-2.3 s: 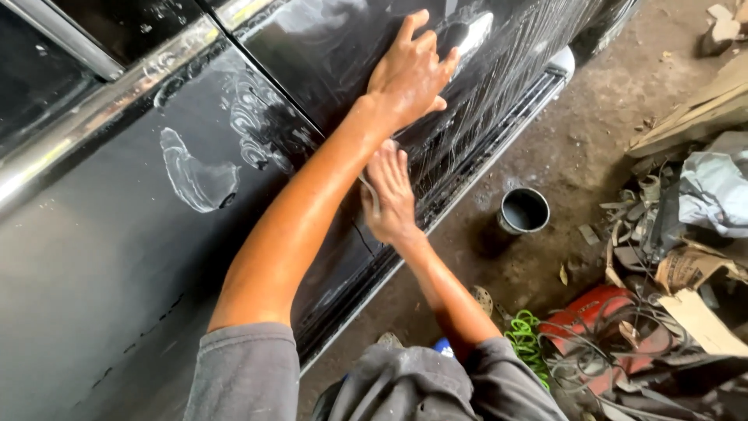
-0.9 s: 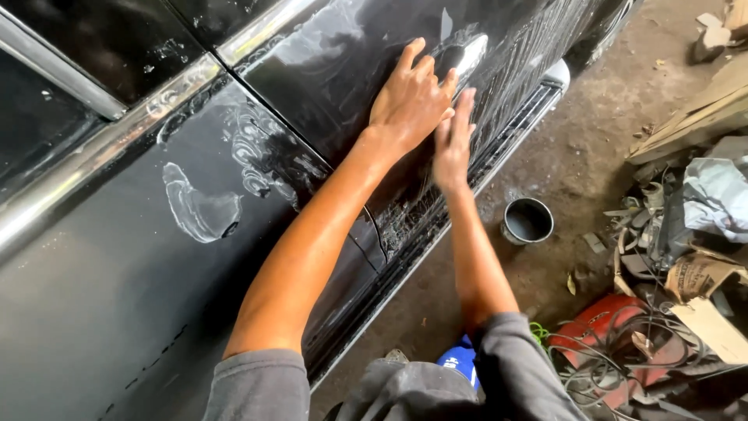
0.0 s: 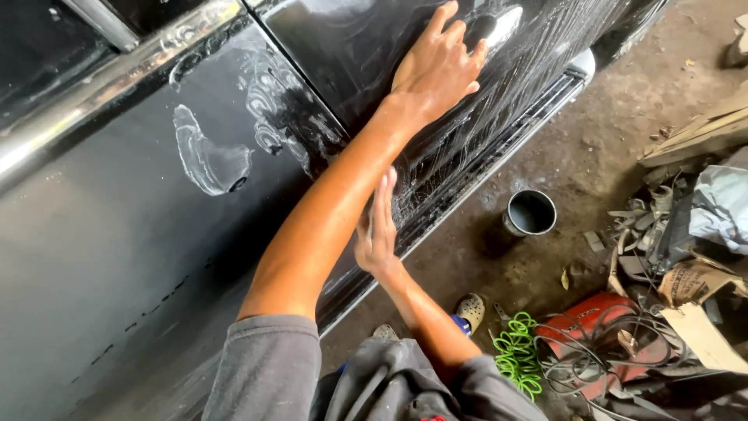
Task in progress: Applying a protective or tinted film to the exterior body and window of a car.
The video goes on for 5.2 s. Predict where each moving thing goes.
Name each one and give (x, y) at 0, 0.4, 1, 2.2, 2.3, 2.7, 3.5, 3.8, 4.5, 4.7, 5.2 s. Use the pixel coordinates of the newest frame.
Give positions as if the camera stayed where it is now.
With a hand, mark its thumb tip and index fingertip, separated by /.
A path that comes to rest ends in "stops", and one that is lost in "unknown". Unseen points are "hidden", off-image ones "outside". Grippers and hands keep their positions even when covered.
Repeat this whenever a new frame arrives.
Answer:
small grey sandpaper pad: (367, 220) (366, 216) (375, 225) (427, 159) (471, 121) (483, 103) (428, 147) (406, 165) (485, 100) (388, 186) (401, 164)
right hand: (364, 208)/(380, 176) (360, 209)/(380, 174) (368, 226)/(383, 194) (423, 151)/(448, 133) (460, 116)/(479, 105) (473, 100)/(495, 87) (462, 104)/(485, 87) (407, 166)/(440, 142) (485, 91)/(498, 73) (379, 181)/(410, 150) (392, 158)/(422, 129)

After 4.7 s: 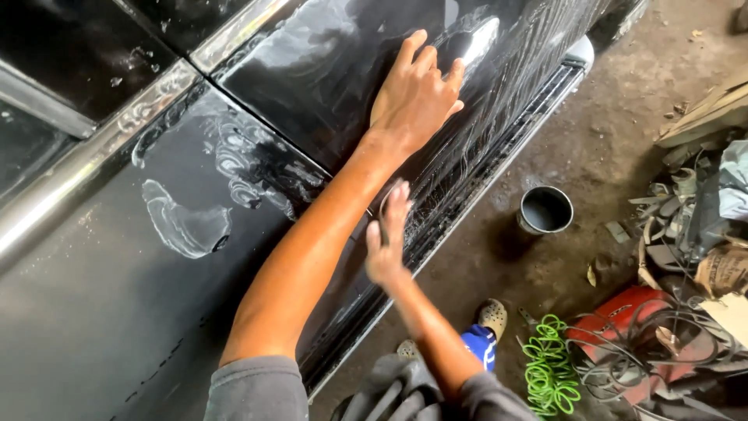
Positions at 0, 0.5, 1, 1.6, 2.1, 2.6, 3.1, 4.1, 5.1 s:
small grey sandpaper pad: (385, 220) (394, 197) (446, 142) (406, 189) (370, 232) (392, 199) (381, 232) (370, 235) (374, 232)
right hand: (375, 216)/(403, 182) (385, 192)/(411, 161) (439, 131)/(463, 104) (413, 161)/(433, 132) (365, 215)/(388, 181) (385, 199)/(409, 168) (373, 237)/(388, 209) (364, 228)/(366, 202) (377, 218)/(390, 188)

